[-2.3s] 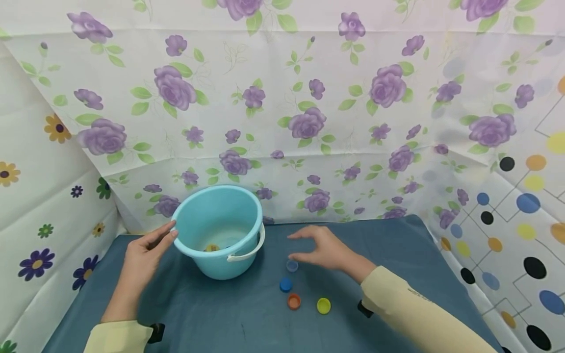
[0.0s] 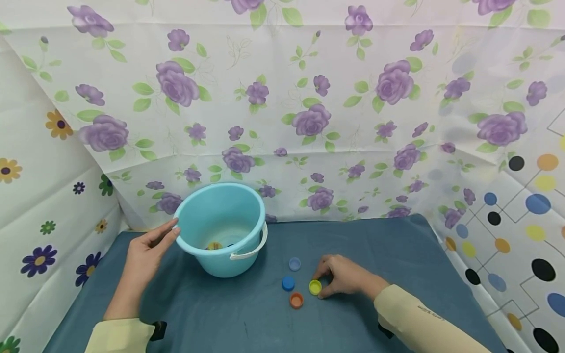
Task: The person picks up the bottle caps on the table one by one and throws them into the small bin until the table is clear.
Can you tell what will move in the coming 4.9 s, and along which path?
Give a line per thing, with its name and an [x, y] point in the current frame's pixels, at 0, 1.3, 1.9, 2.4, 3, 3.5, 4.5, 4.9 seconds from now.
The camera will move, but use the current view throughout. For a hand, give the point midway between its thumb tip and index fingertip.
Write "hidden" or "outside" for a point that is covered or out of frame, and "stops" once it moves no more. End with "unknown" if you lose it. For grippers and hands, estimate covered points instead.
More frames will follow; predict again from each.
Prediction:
yellow bottle cap: [315, 287] [320, 264] [308, 237] [287, 217] [246, 204] [224, 206] [223, 244] hidden
right hand: [312, 286] [315, 264] [304, 237] [284, 218] [245, 206] [223, 208] [214, 218] [214, 218]

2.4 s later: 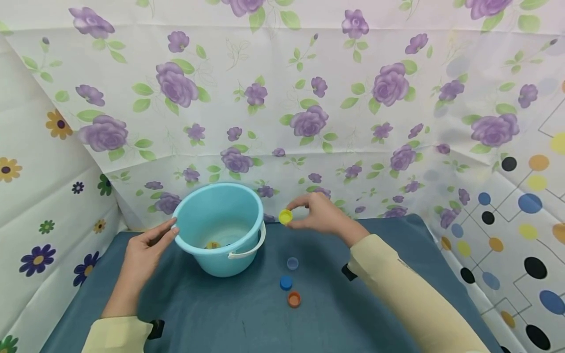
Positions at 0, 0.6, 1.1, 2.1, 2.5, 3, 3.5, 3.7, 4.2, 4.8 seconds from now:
yellow bottle cap: [285, 217] [245, 204] [223, 205] [221, 243] hidden hidden hidden hidden hidden hidden
right hand: [282, 217] [243, 205] [222, 207] [213, 217] [213, 218] [234, 209] [274, 212] [282, 224] [287, 248] [289, 258]

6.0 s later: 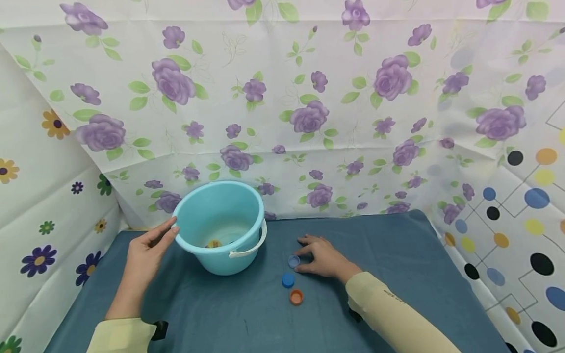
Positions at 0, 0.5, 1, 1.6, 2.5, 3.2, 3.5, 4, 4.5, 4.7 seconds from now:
translucent pale blue bottle cap: [294, 261] [297, 260] [300, 253] [298, 237] [282, 206] [255, 197] [236, 200] [218, 205] stops
right hand: [291, 260] [294, 260] [296, 253] [295, 238] [279, 207] [252, 199] [234, 202] [217, 208] stops

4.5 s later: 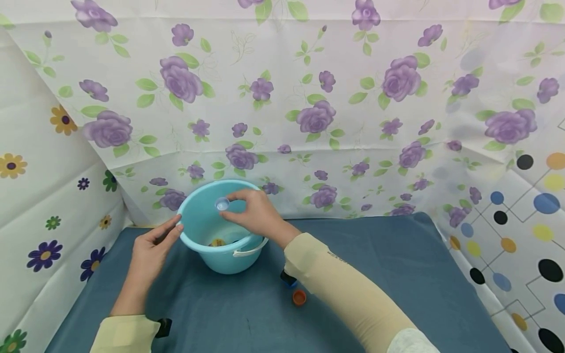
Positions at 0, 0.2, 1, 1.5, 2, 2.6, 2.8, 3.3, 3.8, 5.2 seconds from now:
translucent pale blue bottle cap: [222, 205] [222, 205] [241, 230] stops
right hand: [221, 207] [222, 206] [225, 204] [234, 203] [270, 214] [291, 241] [293, 250] [295, 264] [292, 272] [286, 278]

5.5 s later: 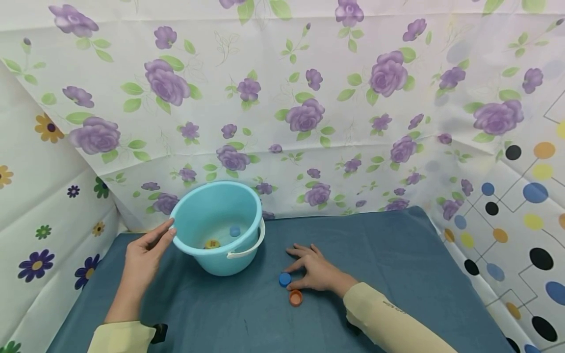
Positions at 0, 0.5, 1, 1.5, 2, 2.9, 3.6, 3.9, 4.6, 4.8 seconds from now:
bright blue bottle cap: [285, 279] [290, 269] [290, 252] [289, 233] [284, 219] [253, 202] [225, 209] [215, 214] stops
right hand: [282, 278] [286, 268] [286, 253] [286, 236] [281, 221] [251, 204] [223, 212] [215, 216] stops

